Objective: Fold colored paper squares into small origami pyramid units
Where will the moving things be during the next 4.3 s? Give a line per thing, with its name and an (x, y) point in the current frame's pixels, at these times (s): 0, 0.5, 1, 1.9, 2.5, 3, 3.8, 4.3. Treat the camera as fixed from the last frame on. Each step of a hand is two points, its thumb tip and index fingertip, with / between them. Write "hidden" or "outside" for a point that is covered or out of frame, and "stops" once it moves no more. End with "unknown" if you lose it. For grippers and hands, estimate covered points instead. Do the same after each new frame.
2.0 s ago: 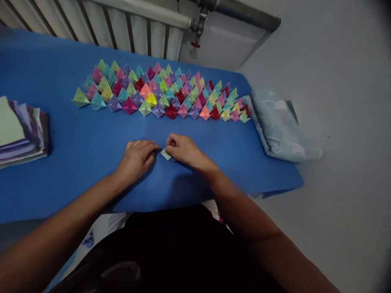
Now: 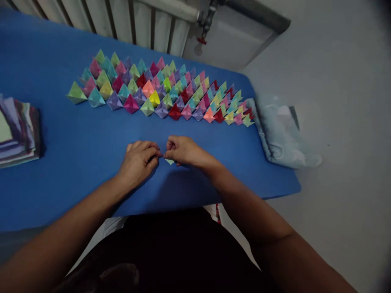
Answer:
pale green folded origami paper: (169, 160) (174, 156) (173, 156) (177, 154) (172, 160) stops
left hand: (156, 154)/(162, 155) (168, 159)/(171, 160) (168, 150)/(173, 152) (176, 157)/(172, 153) (169, 163)/(169, 162) (169, 165)/(169, 164) (166, 157)/(165, 162) (167, 156)/(163, 159)
right hand: (166, 154)/(169, 151) (181, 147)/(182, 145) (191, 147)/(192, 146) (177, 156)/(179, 161) (175, 162)/(171, 160) (176, 165)/(172, 163) (179, 157)/(177, 162) (177, 155)/(177, 160)

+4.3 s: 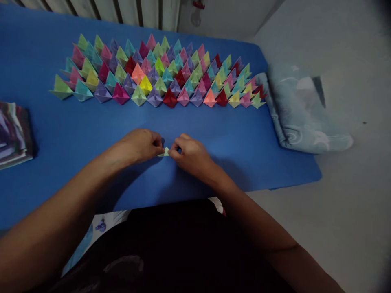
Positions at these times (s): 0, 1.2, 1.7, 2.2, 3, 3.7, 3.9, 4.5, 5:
pale green folded origami paper: (166, 152) (164, 153) (162, 154) (166, 153) (164, 156) (166, 153) (166, 153) (175, 123) (176, 116)
left hand: (162, 150)/(158, 153) (155, 162)/(162, 158) (154, 163)/(162, 158) (155, 162)/(162, 158) (154, 162)/(161, 158) (149, 162)/(159, 156) (152, 159)/(158, 153) (167, 126)/(171, 126) (171, 118)/(174, 118)
right hand: (172, 148)/(173, 153) (168, 151)/(173, 153) (166, 150)/(172, 152) (173, 154)/(176, 151) (173, 152)/(175, 151) (171, 155)/(172, 151) (174, 156)/(172, 154) (181, 116)/(179, 114) (180, 115)/(179, 118)

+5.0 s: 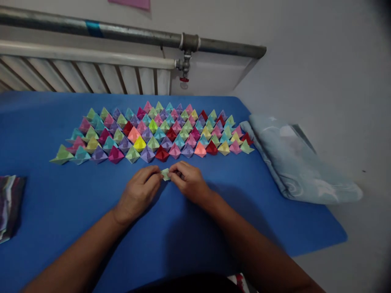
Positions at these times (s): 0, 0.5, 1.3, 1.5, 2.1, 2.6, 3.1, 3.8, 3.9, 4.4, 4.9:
pale green folded origami paper: (166, 174) (160, 180) (159, 179) (160, 180) (160, 181) (159, 177) (155, 181) (156, 185) (157, 185) (156, 185) (152, 176)
left hand: (159, 178)/(163, 177) (159, 179)/(160, 179) (158, 178)/(160, 179) (158, 178)/(159, 179) (156, 179)/(159, 180) (153, 174)/(153, 170) (154, 180)/(156, 173) (156, 180)/(159, 181) (156, 180)/(159, 182) (156, 180)/(157, 179) (151, 173)/(147, 171)
right hand: (169, 173)/(169, 176) (163, 179)/(161, 182) (168, 179)/(167, 181) (164, 182)/(161, 183) (165, 181)/(161, 184) (167, 179)/(163, 182) (161, 180)/(161, 183) (160, 181)/(159, 185) (160, 180)/(160, 185) (160, 179)/(160, 182) (158, 182)/(157, 180)

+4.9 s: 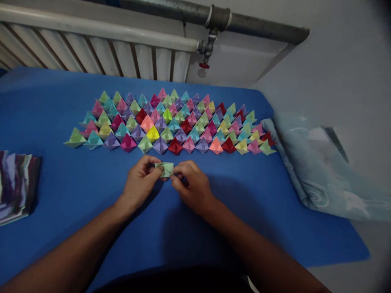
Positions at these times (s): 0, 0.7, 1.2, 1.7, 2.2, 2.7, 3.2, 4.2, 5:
pale green folded origami paper: (166, 169) (168, 183) (172, 180) (169, 184) (170, 183) (168, 182) (169, 179) (168, 182) (174, 191)
left hand: (166, 167)/(161, 164) (166, 175)/(171, 176) (169, 173)/(171, 173) (167, 173)/(170, 176) (167, 175)/(170, 176) (155, 174)/(163, 176) unknown
right hand: (172, 176)/(171, 175) (175, 176)/(171, 174) (176, 174)/(173, 178) (174, 175)/(170, 178) (174, 175)/(173, 179) (185, 178)/(175, 180) (178, 184)/(172, 184) (185, 183)/(177, 185) (185, 179)/(166, 166)

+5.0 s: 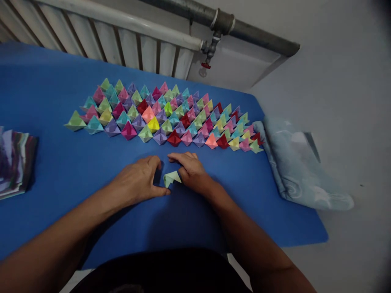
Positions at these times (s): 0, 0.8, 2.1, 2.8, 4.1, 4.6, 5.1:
pale green folded origami paper: (172, 178) (174, 179) (216, 152) (213, 150) (186, 162) (185, 160) (170, 157)
left hand: (166, 188)/(160, 171) (167, 183)/(164, 170) (159, 166)/(159, 166) unknown
right hand: (182, 169)/(165, 155) (178, 180)/(171, 167) (209, 147)/(211, 148) (205, 150)/(208, 150) (175, 163)/(176, 160) (175, 163)/(175, 159) (176, 163)/(176, 165)

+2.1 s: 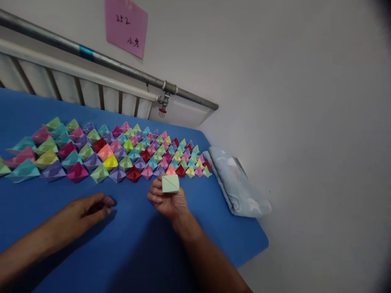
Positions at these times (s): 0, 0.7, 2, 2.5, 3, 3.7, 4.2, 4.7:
pale green folded origami paper: (170, 184) (168, 182) (143, 198) (142, 196) (127, 195) (119, 201) (120, 200) (117, 202)
right hand: (163, 180)/(166, 181) (160, 183)/(164, 183) (131, 202)/(132, 198) (132, 201)/(132, 197) (133, 200)/(133, 203) (134, 202)/(129, 205) (130, 206)/(119, 201) (111, 214)/(115, 212)

